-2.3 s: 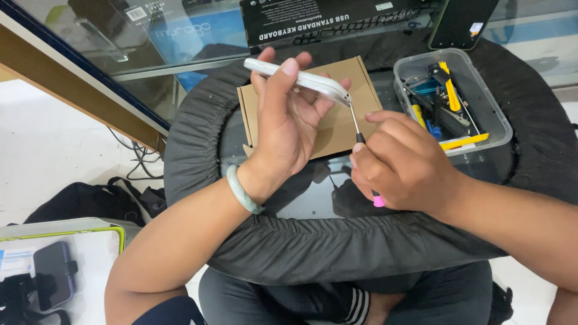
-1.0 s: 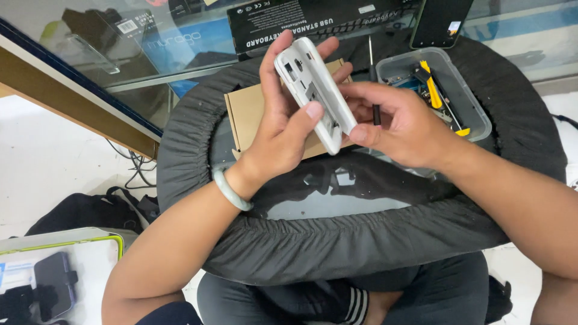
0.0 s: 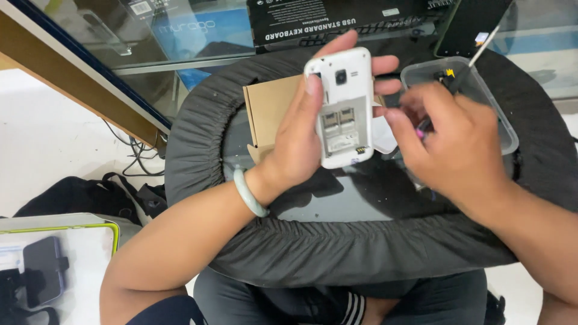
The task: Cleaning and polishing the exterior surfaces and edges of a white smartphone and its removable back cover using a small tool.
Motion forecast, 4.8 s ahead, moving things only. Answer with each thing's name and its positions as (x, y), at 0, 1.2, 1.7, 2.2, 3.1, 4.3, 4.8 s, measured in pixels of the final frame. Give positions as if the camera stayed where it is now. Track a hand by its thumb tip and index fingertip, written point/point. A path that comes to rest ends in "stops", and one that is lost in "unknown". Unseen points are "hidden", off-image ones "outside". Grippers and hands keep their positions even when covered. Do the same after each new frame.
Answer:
white smartphone: (341, 108) (386, 136) (386, 139) (386, 140) (385, 127) (410, 101) (404, 98)
black screwdriver with pink cap: (456, 83) (455, 102) (451, 106) (451, 100) (445, 90) (471, 81) (467, 78)
left hand: (313, 79)/(354, 37) (369, 128)/(389, 120) (362, 132)/(396, 112) (363, 133)/(390, 121) (360, 114)/(388, 103) (367, 141)/(374, 89) (366, 143)/(369, 86)
right hand: (392, 111)/(408, 111) (410, 136)/(399, 141) (408, 142)/(394, 131) (408, 138)/(393, 133) (412, 122)/(391, 121) (449, 112)/(427, 103) (440, 111)/(419, 102)

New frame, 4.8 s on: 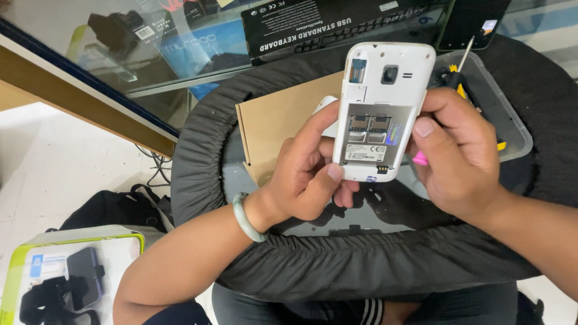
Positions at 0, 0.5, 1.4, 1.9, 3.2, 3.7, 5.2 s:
white smartphone: (381, 113) (359, 92) (348, 145) (358, 145) (349, 158) (382, 169) (360, 145)
black screwdriver with pink cap: (450, 86) (442, 91) (400, 124) (427, 95) (402, 111) hidden (453, 113)
left hand: (340, 164)/(343, 104) (332, 150)/(327, 90) (304, 145)/(337, 126) (328, 139)/(340, 132) (307, 138)/(322, 151) (358, 155)/(344, 111) (326, 134)/(342, 108)
right hand: (422, 123)/(403, 113) (398, 137)/(390, 122) (375, 179)/(367, 163) (370, 150)/(376, 118) (357, 162)/(351, 109) (376, 155)/(341, 124) (375, 158)/(382, 110)

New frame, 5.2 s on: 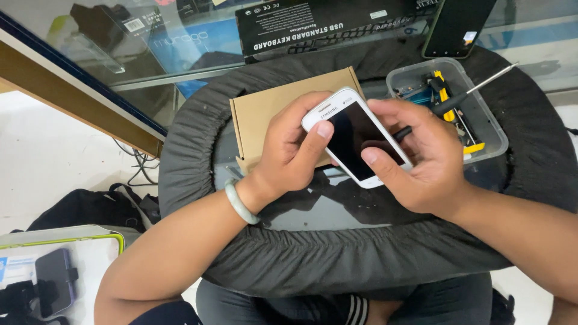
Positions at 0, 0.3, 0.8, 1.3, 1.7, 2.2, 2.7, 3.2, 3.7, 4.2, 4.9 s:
white smartphone: (356, 137) (357, 137) (350, 138) (361, 123) (360, 112) (368, 87) (364, 80) (364, 109) (359, 152) (340, 124) (330, 131)
black screwdriver with pink cap: (443, 108) (443, 103) (428, 116) (494, 104) (422, 97) (438, 89) (435, 93) (474, 81) (446, 84) (463, 62) (410, 127)
left hand: (325, 124)/(339, 102) (327, 123)/(340, 99) (346, 146)/(355, 121) (336, 138)/(354, 141) (339, 133)/(360, 148) (315, 111)/(328, 69) (352, 125)/(344, 89) (336, 126)/(343, 118) (341, 127)/(365, 117) (324, 112)/(348, 67) (295, 106)/(351, 77)
right hand: (368, 151)/(377, 105) (368, 148)/(374, 104) (348, 147)/(350, 127) (405, 110)/(409, 65) (392, 120)/(372, 126) (389, 125)/(375, 112) (374, 118)/(364, 102) (419, 95)/(404, 94) (389, 116)/(376, 119) (424, 104)/(417, 54) (412, 147)/(438, 111)

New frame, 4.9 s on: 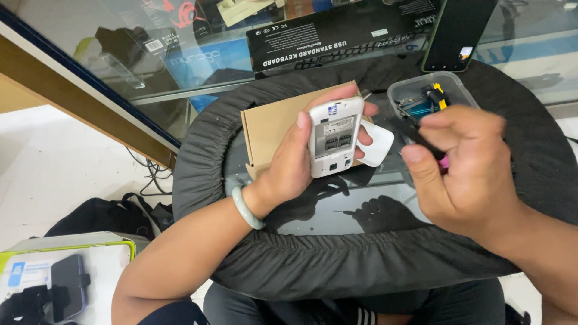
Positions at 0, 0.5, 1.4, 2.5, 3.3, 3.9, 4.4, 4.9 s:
white smartphone: (335, 137) (339, 142) (347, 152) (348, 151) (346, 153) (348, 155) (331, 142) (334, 144)
black screwdriver with pink cap: (411, 134) (427, 181) (393, 185) (392, 189) (403, 187) (400, 191) (430, 192) (408, 174)
left hand: (303, 114)/(355, 89) (310, 125)/(360, 97) (324, 140)/(375, 119) (324, 141)/(376, 120) (324, 144)/(374, 123) (324, 148)/(376, 131) (297, 113)/(346, 89) (301, 114)/(354, 91)
right hand: (413, 152)/(437, 119) (412, 174)/(419, 166) (394, 210)/(399, 195) (390, 210)/(398, 198) (406, 201)/(417, 171) (402, 206)/(414, 196) (424, 200)/(442, 198) (407, 176)/(421, 167)

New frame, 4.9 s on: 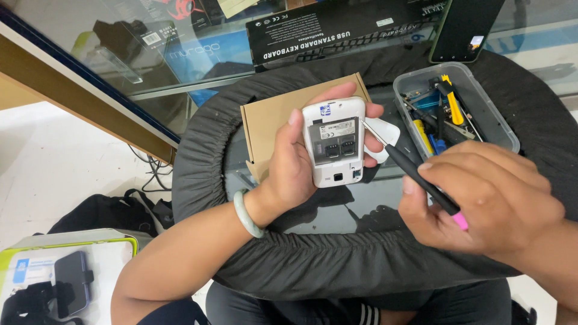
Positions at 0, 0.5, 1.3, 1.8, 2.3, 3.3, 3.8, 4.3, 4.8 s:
white smartphone: (335, 142) (344, 150) (346, 147) (342, 152) (346, 148) (300, 100) (307, 69) (309, 72) (327, 88)
white phone back cover: (377, 137) (377, 137) (377, 137) (377, 137) (377, 137) (377, 137) (377, 137) (377, 137) (357, 137)
black screwdriver with pink cap: (414, 172) (412, 176) (413, 193) (422, 219) (409, 195) (423, 109) (430, 70) hidden hidden
left hand: (301, 111)/(356, 85) (313, 122)/(371, 101) (321, 151)/(370, 118) (309, 173)/(367, 119) (317, 175)/(370, 113) (262, 76)/(272, 73) (268, 75)/(257, 43) (286, 81)/(267, 56) (288, 70)/(285, 75)
right hand: (412, 175)/(428, 166) (409, 182)/(430, 172) (397, 225)/(425, 184) (446, 238)/(444, 216) (417, 184)/(411, 165) (366, 188)/(342, 186) (420, 67)/(438, 43) (431, 79)/(399, 66) (369, 136)/(380, 112)

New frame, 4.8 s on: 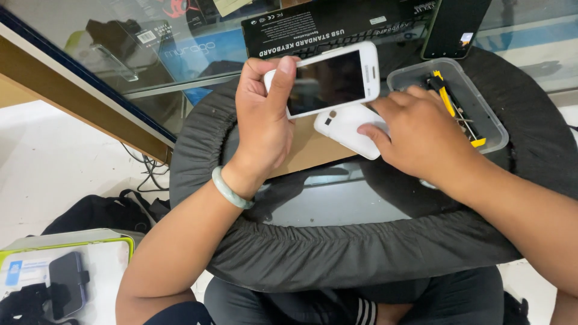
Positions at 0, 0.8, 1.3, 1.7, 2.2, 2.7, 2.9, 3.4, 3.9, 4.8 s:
white smartphone: (323, 80) (300, 73) (295, 94) (322, 135) stops
white phone back cover: (352, 129) (377, 87) (408, 87) (368, 109) (365, 103) (356, 106) (356, 115) (361, 111) (365, 114) (374, 138)
black screwdriver with pink cap: hidden (419, 104) (425, 119) (423, 118) (422, 120) (412, 128) (410, 138) (417, 129) (422, 124) hidden
left hand: (285, 64)/(281, 69) (269, 50)/(272, 76) (244, 45)/(243, 85) (286, 60)/(279, 68) (331, 102)/(322, 61) (320, 99)/(329, 65) (313, 92)/(328, 79) (334, 94)/(331, 84) (331, 102)/(340, 73) (318, 105)/(324, 74)
right hand: (364, 130)/(374, 107) (397, 101)/(405, 99) (397, 109)/(432, 135) (389, 118)/(407, 110) (383, 113)/(393, 97) (379, 119)/(390, 107) (375, 129)/(386, 113) (382, 120)/(390, 104) (387, 114)/(391, 101) (381, 125)/(374, 108)

